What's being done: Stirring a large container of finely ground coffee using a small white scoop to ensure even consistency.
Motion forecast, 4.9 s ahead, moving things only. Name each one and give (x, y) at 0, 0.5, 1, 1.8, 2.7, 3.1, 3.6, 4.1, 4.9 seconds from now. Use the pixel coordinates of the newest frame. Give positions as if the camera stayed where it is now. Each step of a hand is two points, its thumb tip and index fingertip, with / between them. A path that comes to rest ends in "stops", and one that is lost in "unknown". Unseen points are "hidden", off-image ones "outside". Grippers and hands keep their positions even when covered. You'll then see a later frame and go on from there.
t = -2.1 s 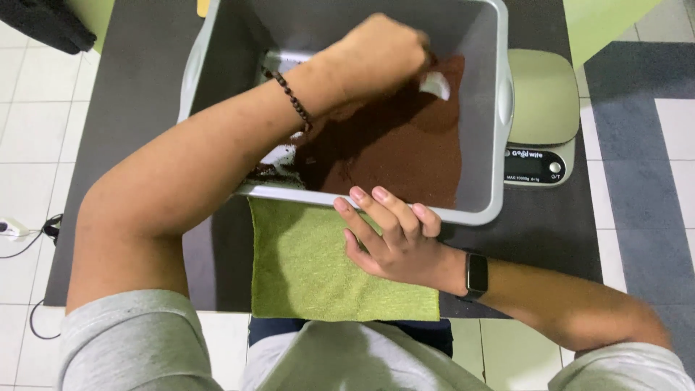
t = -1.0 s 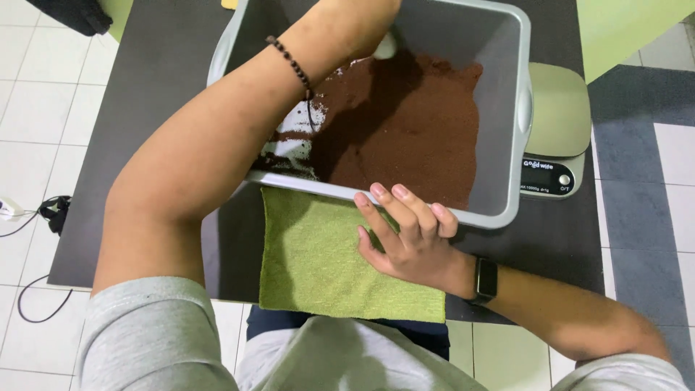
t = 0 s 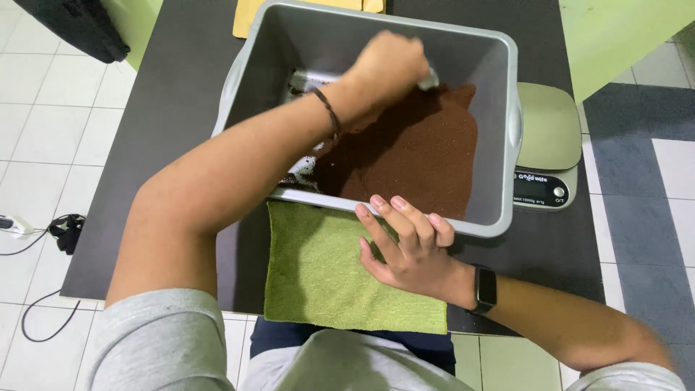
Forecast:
small white scoop: (428, 78) (460, 76) (443, 98) (448, 117) (448, 108) (435, 103) (426, 89) (433, 108) (444, 139)
left hand: (402, 77)/(400, 82) (434, 81)/(428, 87) (421, 97)/(414, 102) (439, 99)/(431, 95) (440, 87)/(439, 91) (436, 81)/(436, 83) (418, 70)/(418, 75) (422, 96)/(402, 86) (442, 113)/(432, 112)

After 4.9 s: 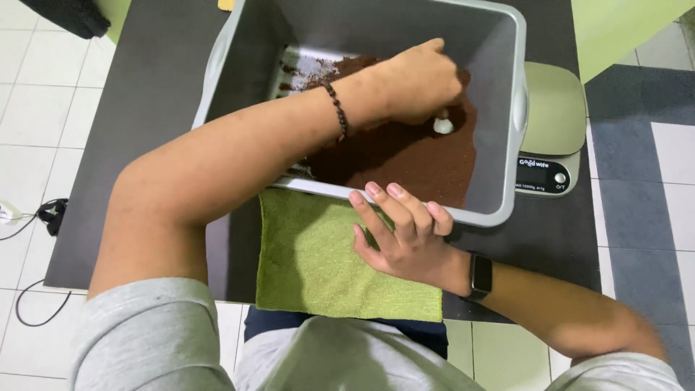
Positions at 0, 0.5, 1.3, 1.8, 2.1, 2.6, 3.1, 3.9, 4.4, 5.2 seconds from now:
small white scoop: (442, 124) (450, 107) (451, 83) (442, 74) (452, 84) (444, 76) (415, 55) (423, 111) (439, 122) (438, 92)
left hand: (440, 96)/(430, 95) (449, 88)/(441, 82) (449, 57)/(445, 61) (430, 48)/(430, 57) (439, 62)/(437, 67) (431, 51)/(433, 59) (404, 40)/(401, 43) (433, 103)/(426, 97) (442, 102)/(433, 96) (428, 69)/(426, 77)
right hand: (356, 226)/(354, 195) (353, 233)/(351, 200) (349, 234)/(352, 196) (352, 232)/(353, 196) (347, 237)/(352, 196) (350, 236)/(353, 196) (353, 231)/(352, 197) stops

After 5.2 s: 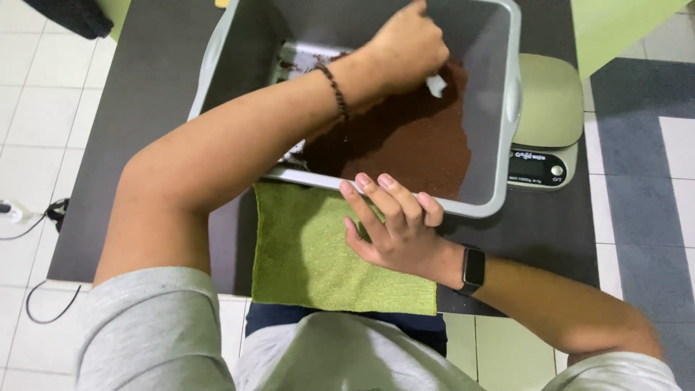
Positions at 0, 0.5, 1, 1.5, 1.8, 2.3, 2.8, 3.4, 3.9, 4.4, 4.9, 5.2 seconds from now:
small white scoop: (435, 84) (440, 70) (437, 112) (443, 131) (439, 129) (442, 158) (449, 120) (443, 114) (441, 82) (416, 56) (419, 115) (416, 125)
left hand: (426, 61)/(423, 69) (431, 48)/(431, 56) (436, 87)/(423, 88) (443, 105)/(432, 103) (443, 117)/(430, 113) (447, 129)/(433, 122) (457, 91)/(448, 91) (446, 81)/(441, 87) (434, 58)/(431, 61) (408, 51)/(401, 48) (428, 115)/(409, 101) (424, 118)/(410, 101)

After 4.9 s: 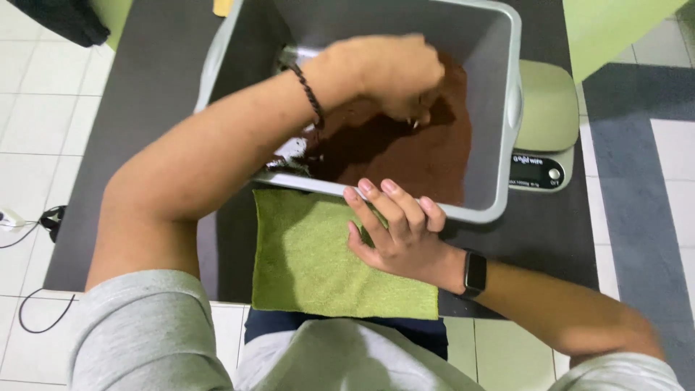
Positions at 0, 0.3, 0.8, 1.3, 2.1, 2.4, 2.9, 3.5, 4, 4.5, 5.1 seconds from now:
small white scoop: (415, 121) (411, 131) (437, 132) (447, 110) (447, 85) (438, 79) (405, 65) (433, 129) (439, 108) (423, 93) (451, 82)
left hand: (423, 120)/(405, 106) (420, 123)/(405, 106) (439, 113)/(428, 106) (444, 83)/(440, 88) (438, 63)/(432, 64) (425, 60)/(420, 64) (395, 43)/(390, 49) (444, 113)/(429, 94) (432, 95)/(424, 88) (432, 73)/(424, 77) (432, 55)/(427, 61)

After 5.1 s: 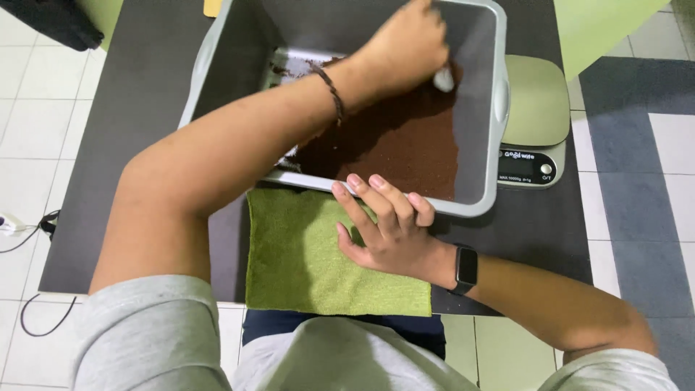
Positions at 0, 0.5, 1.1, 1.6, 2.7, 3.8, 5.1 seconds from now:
small white scoop: (443, 78) (426, 57) (380, 53) (402, 103) (439, 125) (436, 96) (391, 48)
left hand: (424, 51)/(419, 57) (406, 37)/(405, 50) (378, 34)/(364, 32) (406, 96)/(385, 77) (443, 107)/(422, 94) (431, 64)/(426, 71) (384, 32)/(383, 29)

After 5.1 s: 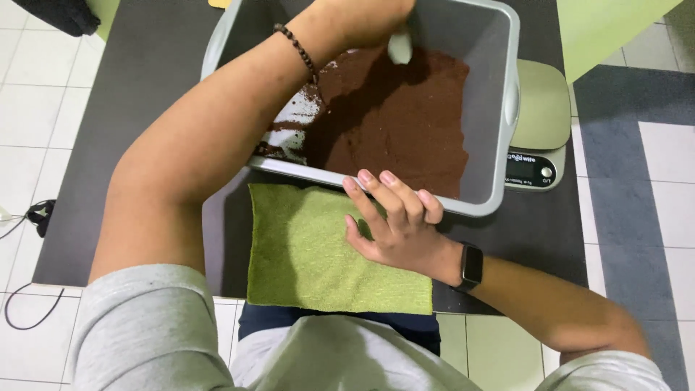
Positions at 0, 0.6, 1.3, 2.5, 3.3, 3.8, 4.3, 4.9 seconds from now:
small white scoop: (400, 48) (434, 104) (437, 121) (461, 66) (399, 61) (398, 68) (398, 56) (462, 62)
left hand: (394, 31)/(393, 28) (438, 100)/(417, 74) (435, 90)/(428, 95) (443, 49)/(434, 56) (380, 44)/(371, 50) (393, 59)/(377, 53) (390, 41)/(382, 48) (448, 53)/(443, 52)

